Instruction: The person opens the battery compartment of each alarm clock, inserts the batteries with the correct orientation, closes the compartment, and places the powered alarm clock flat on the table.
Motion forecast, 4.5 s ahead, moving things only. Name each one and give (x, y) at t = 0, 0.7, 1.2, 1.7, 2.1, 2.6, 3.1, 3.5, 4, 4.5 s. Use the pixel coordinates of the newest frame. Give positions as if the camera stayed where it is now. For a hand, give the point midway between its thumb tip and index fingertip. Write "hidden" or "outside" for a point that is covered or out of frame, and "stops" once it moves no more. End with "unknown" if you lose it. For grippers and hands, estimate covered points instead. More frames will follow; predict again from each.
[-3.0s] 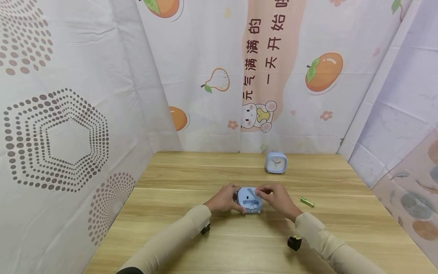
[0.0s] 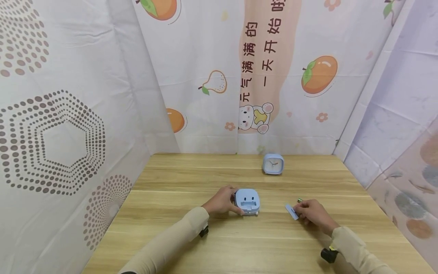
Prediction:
green battery: (300, 200) (300, 200) (303, 202) (301, 201) (299, 194) (300, 195) (297, 197) (292, 199) (287, 199) (285, 199)
right hand: (296, 212) (296, 208) (307, 203) (306, 205) (303, 200) (304, 200) (301, 202) (295, 203) (291, 203) (289, 204)

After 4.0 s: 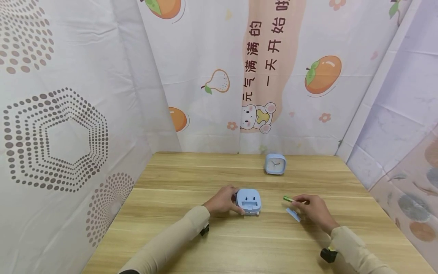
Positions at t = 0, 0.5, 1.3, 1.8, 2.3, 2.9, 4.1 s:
green battery: (289, 199) (288, 199) (288, 194) (289, 197) (292, 197) (287, 197) (274, 202)
right hand: (293, 203) (290, 204) (290, 199) (293, 198) (294, 198) (291, 199) (278, 204)

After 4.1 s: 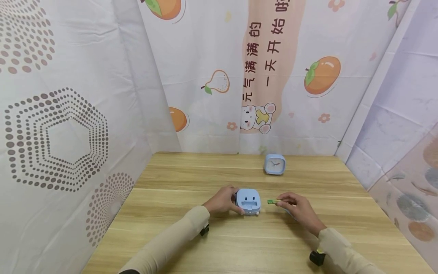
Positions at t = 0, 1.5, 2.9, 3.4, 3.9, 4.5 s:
green battery: (274, 202) (255, 202) (248, 203) stops
right hand: (277, 204) (257, 202) (253, 206) (253, 208) (259, 205) (285, 210)

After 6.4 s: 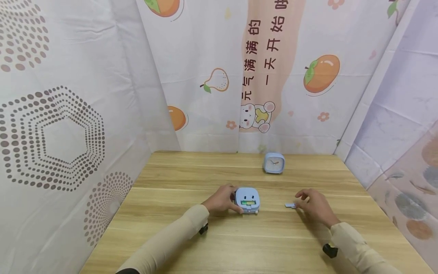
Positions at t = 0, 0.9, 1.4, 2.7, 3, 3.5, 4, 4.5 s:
light blue battery cover: (291, 205) (288, 206) (283, 203) (253, 202) (248, 204) stops
right hand: (295, 205) (290, 208) (280, 205) (255, 207) (251, 207) (248, 207) stops

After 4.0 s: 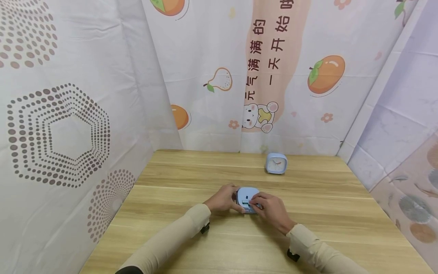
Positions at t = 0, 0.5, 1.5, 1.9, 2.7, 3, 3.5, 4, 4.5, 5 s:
light blue alarm clock: (248, 200) (248, 200) (248, 200) (248, 199) (246, 193) (247, 192) (251, 192) (254, 192) (251, 194) (247, 194)
left hand: (243, 202) (243, 202) (244, 204) (244, 205) (245, 196) (247, 195) (253, 198) (253, 195) (240, 196) (240, 194)
right hand: (250, 207) (250, 208) (251, 209) (252, 207) (252, 203) (249, 198) (251, 200) (255, 196) stops

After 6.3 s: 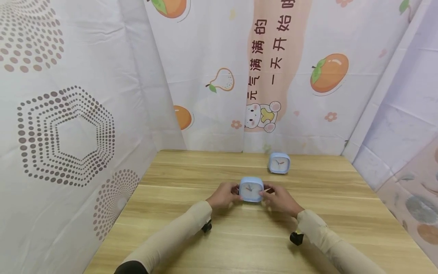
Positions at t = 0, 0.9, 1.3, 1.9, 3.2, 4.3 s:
light blue alarm clock: (251, 190) (246, 163) stops
left hand: (242, 196) (237, 169) (238, 167) (239, 167) (237, 184) (229, 190)
right hand: (259, 190) (253, 163) (253, 161) (253, 161) (273, 176) (275, 198)

